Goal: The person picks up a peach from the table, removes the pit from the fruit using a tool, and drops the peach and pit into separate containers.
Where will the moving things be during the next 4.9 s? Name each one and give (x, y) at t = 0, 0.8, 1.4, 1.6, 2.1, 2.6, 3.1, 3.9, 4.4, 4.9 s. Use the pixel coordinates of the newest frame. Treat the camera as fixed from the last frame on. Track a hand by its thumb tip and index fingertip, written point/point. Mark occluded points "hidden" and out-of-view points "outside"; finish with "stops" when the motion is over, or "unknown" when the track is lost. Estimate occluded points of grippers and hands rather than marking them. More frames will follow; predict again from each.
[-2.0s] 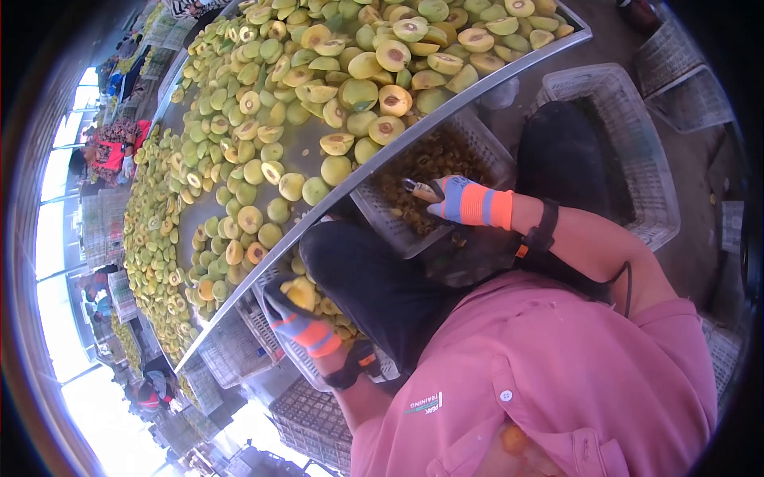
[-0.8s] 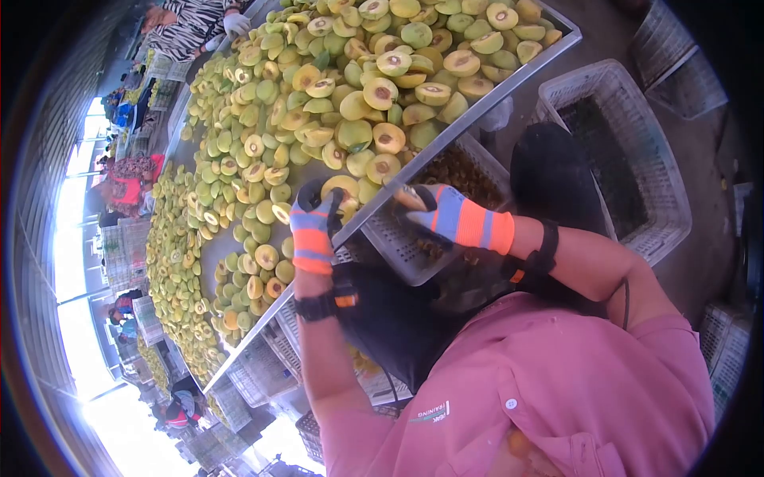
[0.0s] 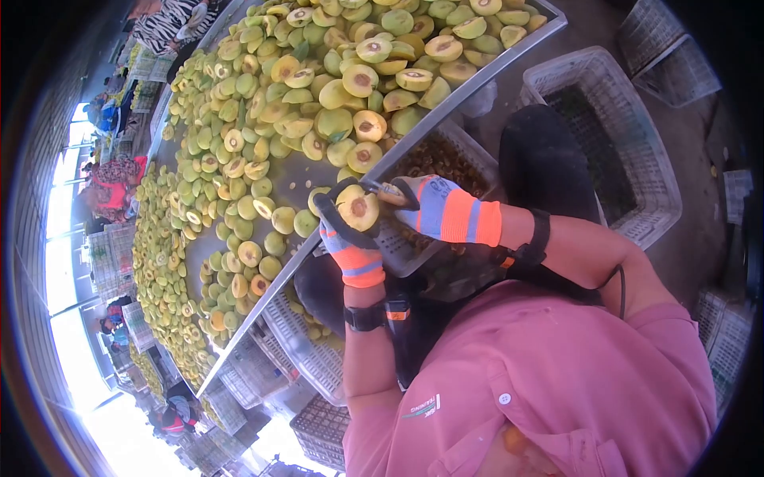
wooden-handled pitting tool: (386, 192) (389, 208) (386, 171) (381, 187) (383, 199) (382, 205) (390, 205) (405, 223) (403, 249) (409, 246)
yellow-green peach half: (357, 207) (369, 207) (368, 201) (366, 211) (361, 205) (363, 206) (369, 199) (386, 215) (386, 240) (390, 236)
left hand: (347, 197)/(341, 188) (358, 195)/(355, 187) (370, 205)/(352, 180) (383, 208)/(350, 188) (335, 199)/(340, 191) (341, 198)/(349, 185) (358, 191)/(362, 181) (380, 211)/(381, 199) (369, 231)/(377, 214) (373, 231)/(380, 215)
right hand: (393, 215)/(394, 198) (401, 229)/(405, 212) (386, 204)/(378, 184) (387, 213)/(382, 189) (395, 221)/(400, 202) (395, 226)/(397, 208) (399, 231)/(395, 225) (418, 249)/(414, 249) (417, 273)/(422, 282) (420, 268)/(418, 272)

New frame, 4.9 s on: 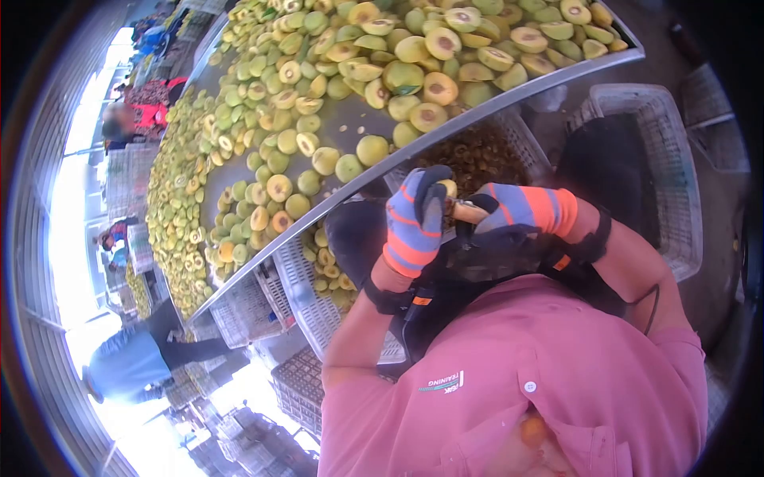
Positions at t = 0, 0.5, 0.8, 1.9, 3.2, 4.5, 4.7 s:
wooden-handled pitting tool: (466, 211) (471, 207) (482, 221) (451, 175) (458, 175) (453, 154) (449, 163)
yellow-green peach half: (446, 197) (454, 197) (467, 205) hidden hidden hidden hidden
yellow-green peach half: (308, 182) (308, 182) (308, 182) (298, 176) (441, 158) hidden hidden
left hand: (433, 187)/(443, 173) (442, 185)/(448, 170) (457, 194)/(468, 182) (304, 181)/(300, 166) (429, 146)/(437, 135) (330, 168)/(304, 154) (333, 155)/(308, 142)
right hand: (473, 236)/(467, 240) (485, 231)/(479, 233) (494, 246)/(490, 250) (459, 196)/(459, 178) (458, 200)/(455, 202) (460, 170)/(469, 160) (460, 180)/(467, 165)

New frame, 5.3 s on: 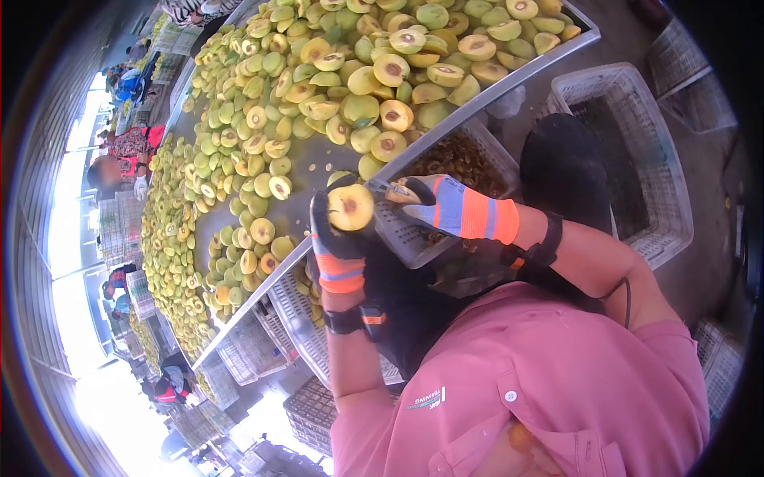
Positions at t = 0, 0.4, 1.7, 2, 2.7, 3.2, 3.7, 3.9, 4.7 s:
wooden-handled pitting tool: (395, 192) (405, 181) (405, 190) (404, 196) (400, 187) (405, 173) (402, 186) (404, 184) (408, 176)
yellow-green peach half: (350, 207) (375, 195) hidden hidden hidden hidden hidden hidden hidden
yellow-green peach half: (281, 187) (281, 187) (281, 187) (283, 182) (319, 194) (384, 177) stops
left hand: (366, 206)/(334, 188) (364, 188)/(367, 173) (247, 239)/(224, 234) (287, 184)/(266, 166) (331, 197)/(323, 182) (361, 169)/(377, 157) (362, 174)/(374, 164) (374, 172)/(375, 161) (375, 172)/(380, 159)
right hand: (406, 214)/(387, 196) (410, 205)/(410, 185) (414, 214)/(415, 193) (412, 216)/(417, 192) (405, 208)/(393, 187) (413, 195)/(416, 177) (410, 209)/(414, 199) (412, 204)/(409, 192) (397, 191)/(398, 194)

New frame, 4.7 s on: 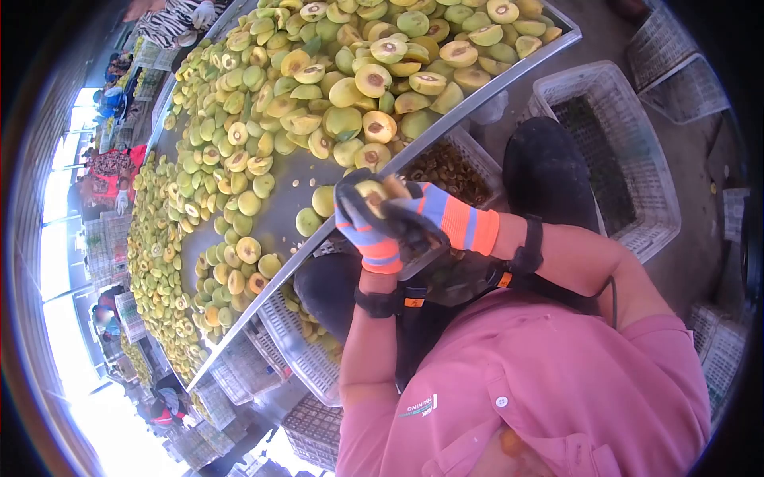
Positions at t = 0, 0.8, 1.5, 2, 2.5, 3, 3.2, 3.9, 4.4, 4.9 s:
wooden-handled pitting tool: (395, 188) (396, 207) (407, 229) (409, 256) (404, 206) (379, 241) (378, 251) (419, 222) (406, 199) (400, 180)
yellow-green peach half: (371, 197) (376, 202) (393, 225) (372, 252) (281, 312) (316, 289) (352, 261) (294, 286) hidden hidden
left hand: (361, 187)/(365, 173) (357, 187)/(364, 179) (377, 207)/(386, 200) (372, 240)/(356, 221) (242, 319)/(268, 293) (266, 296)/(306, 266) (317, 252)/(338, 236) (271, 272)/(279, 265) (324, 199)/(300, 187) (329, 211)/(300, 178)
right hand: (384, 205)/(386, 207) (405, 227)/(404, 215) (419, 255)/(421, 255) (441, 281)/(433, 300) (409, 224)/(418, 213) (383, 264)/(375, 255) (385, 271)/(379, 260) (439, 236)/(438, 222) (418, 217)/(428, 206) (395, 201)/(398, 217)

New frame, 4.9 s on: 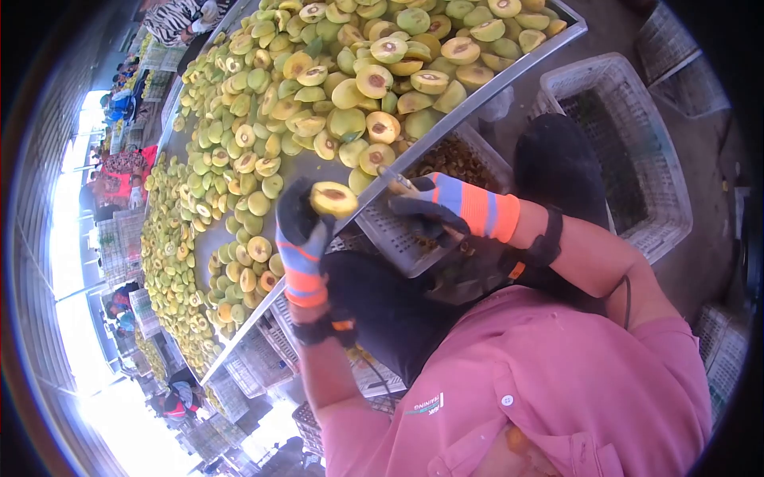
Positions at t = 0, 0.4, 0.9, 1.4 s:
wooden-handled pitting tool: (400, 184) (399, 179) (397, 201) (401, 211)
yellow-green peach half: (333, 199) (386, 208) (366, 215) (379, 212)
left hand: (333, 215)/(304, 182) (380, 219)/(349, 184) (366, 206)/(351, 194) (360, 204)/(363, 192)
right hand: (395, 205)/(400, 220) (392, 209)/(393, 210) (406, 223)/(405, 204) (404, 232)/(407, 225)

